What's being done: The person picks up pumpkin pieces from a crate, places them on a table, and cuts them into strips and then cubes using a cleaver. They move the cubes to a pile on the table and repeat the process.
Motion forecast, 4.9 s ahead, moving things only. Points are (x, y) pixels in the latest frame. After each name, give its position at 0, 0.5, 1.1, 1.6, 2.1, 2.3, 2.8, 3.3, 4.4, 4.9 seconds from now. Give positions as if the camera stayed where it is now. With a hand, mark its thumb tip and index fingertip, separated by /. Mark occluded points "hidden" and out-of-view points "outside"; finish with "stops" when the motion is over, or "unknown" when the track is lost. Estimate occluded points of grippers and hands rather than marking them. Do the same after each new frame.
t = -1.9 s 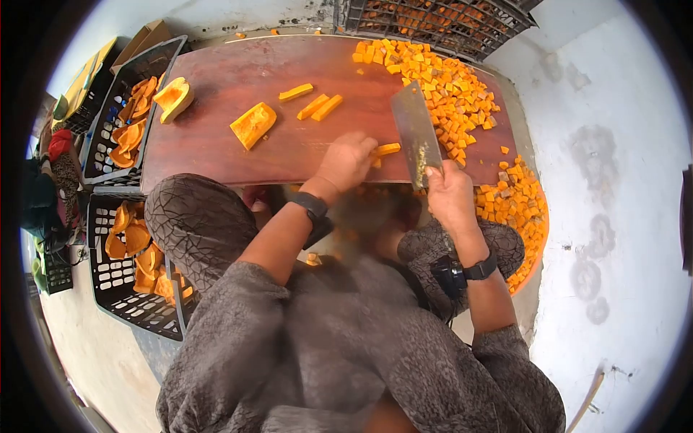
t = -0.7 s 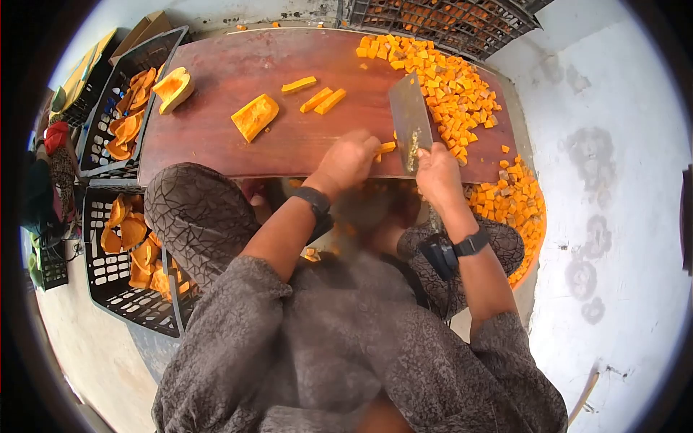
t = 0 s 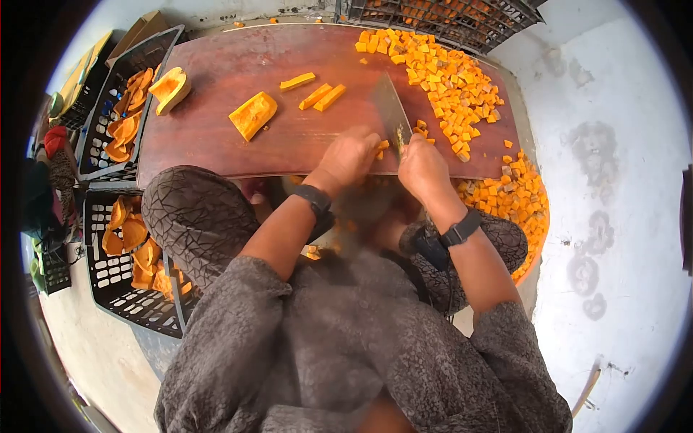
steel cleaver: (393, 117) (395, 129) (404, 106) (385, 158) (442, 119) (421, 127) (409, 131) (406, 127) (397, 119) (398, 131)
orange pumpkin strip: (329, 97) (329, 97) (329, 97) (333, 95) (388, 137) (392, 141) (390, 140) (391, 139) (389, 143) (382, 147)
left hand: (373, 150)/(374, 146) (372, 148)/(375, 144) (374, 150)/(374, 147) (329, 111)/(320, 99) (373, 143)/(377, 134) (380, 148)/(383, 140) (378, 150)/(383, 141) (375, 152)/(381, 140) (377, 149)/(382, 141) (378, 146)/(382, 140)
right hand: (403, 148)/(411, 150) (411, 160)/(421, 165) (411, 142)/(418, 144) (407, 191)/(416, 192) (450, 151)/(456, 157) (436, 160)/(444, 166) (423, 168)/(431, 167) (419, 167)/(426, 166) (410, 156)/(418, 156) (414, 167)/(423, 170)

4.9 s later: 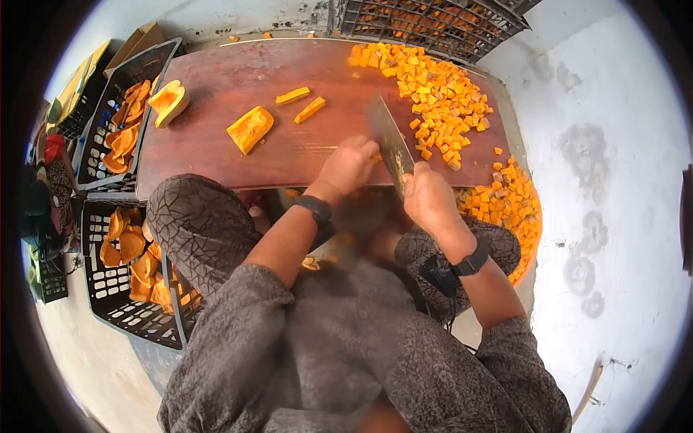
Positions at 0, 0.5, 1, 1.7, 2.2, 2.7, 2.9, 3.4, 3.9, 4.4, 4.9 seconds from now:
steel cleaver: (391, 143) (382, 117) (377, 160) (406, 140) (395, 139) (400, 127) (414, 128) (387, 147) (407, 117) (380, 161) (415, 132)
orange pumpkin strip: (310, 109) (310, 109) (316, 103) (381, 156) (381, 159) (380, 157) (381, 157) hidden hidden hidden hidden
yellow-orange pumpkin strip: (292, 96) (292, 96) (292, 96) (292, 96) (292, 96) (292, 96) (292, 96) (292, 96) (292, 96) (302, 93) (361, 133)
left hand: (371, 158)/(375, 151) (371, 160)/(370, 156) (321, 119)/(317, 104) (372, 162)/(375, 154) (371, 165)/(373, 162) (370, 165)/(374, 162) (371, 162)/(375, 159) (372, 164)/(373, 162) (369, 167)/(376, 155) (298, 104)/(296, 90) (360, 142)/(358, 131)
right hand: (407, 176)/(416, 179) (396, 153)/(401, 150) (396, 192)/(406, 196) (422, 171)/(432, 175) (408, 174)/(416, 174) (411, 171)/(416, 169) (421, 161)/(425, 161) (401, 182)/(409, 182) (415, 148)/(422, 151) (398, 193)/(410, 195) (425, 164)/(434, 168)

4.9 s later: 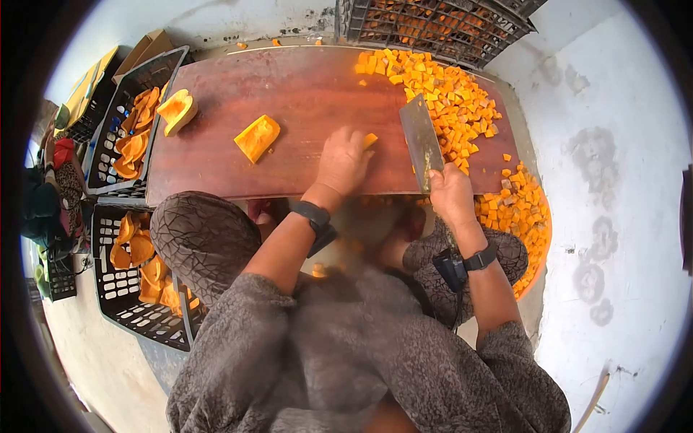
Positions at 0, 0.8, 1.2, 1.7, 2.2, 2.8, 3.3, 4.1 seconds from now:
steel cleaver: (421, 141) (402, 154) (390, 152) (398, 140) (376, 144) (381, 155) (432, 135) (399, 148)
yellow-orange pumpkin strip: (367, 142) (378, 157) (373, 161) (376, 165) hidden hidden hidden hidden
flat pumpkin slab: (257, 137) (257, 137) (257, 137) (257, 137) (257, 137) (257, 137) (273, 139) (358, 161)
left hand: (367, 151)/(364, 140) (368, 165)/(370, 160) (367, 162)/(367, 160) (366, 168)/(371, 162) (368, 171)/(371, 166) (340, 138)/(342, 123) (267, 137)/(257, 127) (359, 185)/(346, 141)
right hand: (432, 172)/(441, 177) (419, 188)/(432, 193) (406, 185)/(415, 185) (412, 175)/(419, 177) (395, 182)/(401, 178) (403, 186)/(409, 190) (444, 163)/(452, 164) (415, 175)/(423, 175)

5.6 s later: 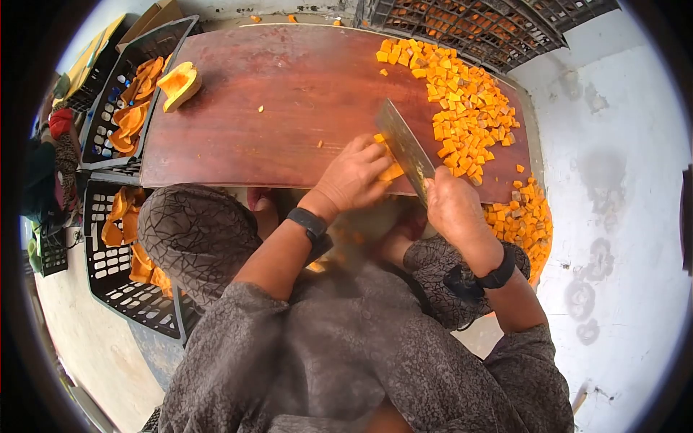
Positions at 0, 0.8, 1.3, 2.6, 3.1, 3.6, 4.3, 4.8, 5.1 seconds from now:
steel cleaver: (406, 148) (392, 131) (391, 129) (403, 124) (397, 133) (397, 145) (403, 152) (400, 150) (398, 145)
right hand: (428, 182)/(439, 185) (414, 169)/(421, 168) (411, 161)/(419, 162) (416, 157)/(424, 157) (413, 169)/(424, 172) (416, 185)/(426, 187) (424, 193)/(430, 194) (419, 192)/(428, 191) (416, 185)/(424, 185)

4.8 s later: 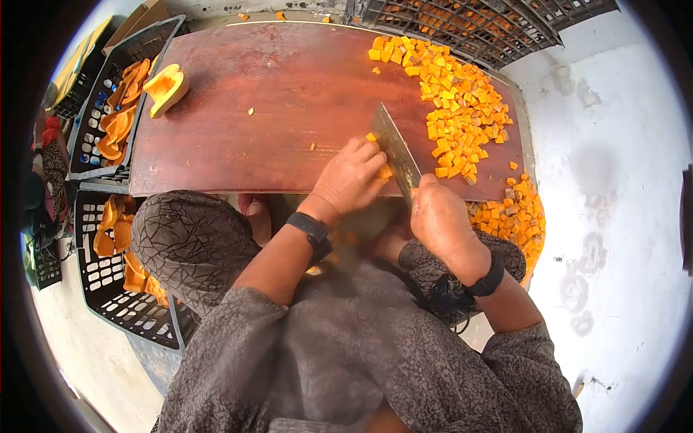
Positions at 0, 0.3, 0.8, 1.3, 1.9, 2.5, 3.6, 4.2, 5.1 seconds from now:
steel cleaver: (396, 153) (395, 148) (389, 142) (382, 134) (384, 138) (403, 119) (394, 155) (383, 140) (377, 129)
left hand: (382, 177)/(383, 162) (381, 177)/(386, 161) (381, 175)/(383, 164) (376, 173)/(384, 157) (379, 171)/(381, 159) (370, 165)/(376, 156) (368, 166)/(376, 161) (374, 168)/(379, 161) (374, 167)/(380, 161)
right hand: (416, 195)/(425, 195) (414, 189)/(421, 188) (412, 178)/(419, 176) (405, 170)/(412, 168) (403, 182)/(410, 180) (417, 151)/(426, 154) (417, 192)/(427, 192) (403, 181)/(409, 181) (395, 178)/(398, 171)

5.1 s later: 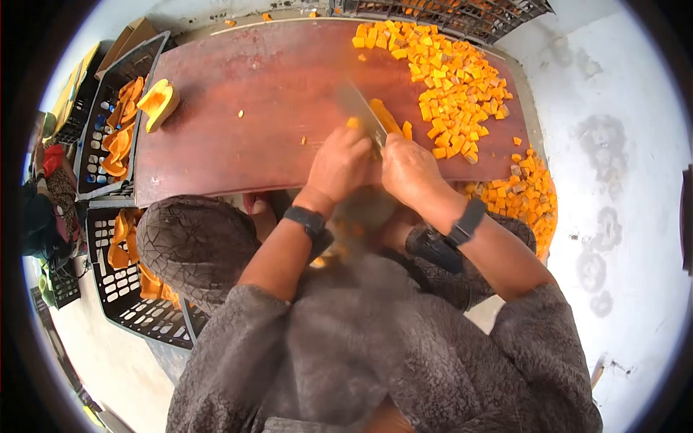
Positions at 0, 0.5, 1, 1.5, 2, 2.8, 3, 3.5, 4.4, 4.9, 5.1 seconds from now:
steel cleaver: (363, 115) (360, 115) (366, 114) (370, 119) (375, 125) (381, 141) (376, 133) (368, 118) (384, 99) (442, 147) (435, 139)
flat pumpkin slab: (364, 136) (369, 144) (363, 136) (362, 133) (372, 149) (372, 155) (371, 155) (370, 149) (372, 146) (378, 146) (384, 149)
left hand: (364, 154)/(370, 147) (363, 160)/(370, 149) (365, 161)/(374, 152) (369, 166)/(374, 158) (365, 152)/(367, 135) (361, 139)/(360, 131) (361, 138)/(360, 132) (361, 140)/(359, 135) (356, 141)/(355, 134) (360, 139)/(362, 134) (366, 152)/(375, 144)
right hand: (387, 163)/(389, 156) (390, 157)/(392, 155) (389, 153)/(394, 152) (392, 160)/(397, 159) (396, 170)/(400, 167) (403, 182)/(407, 181) (395, 177)/(399, 176) (388, 164)/(392, 161) (401, 145)/(411, 146) (435, 185)/(443, 189) (427, 184)/(435, 184)

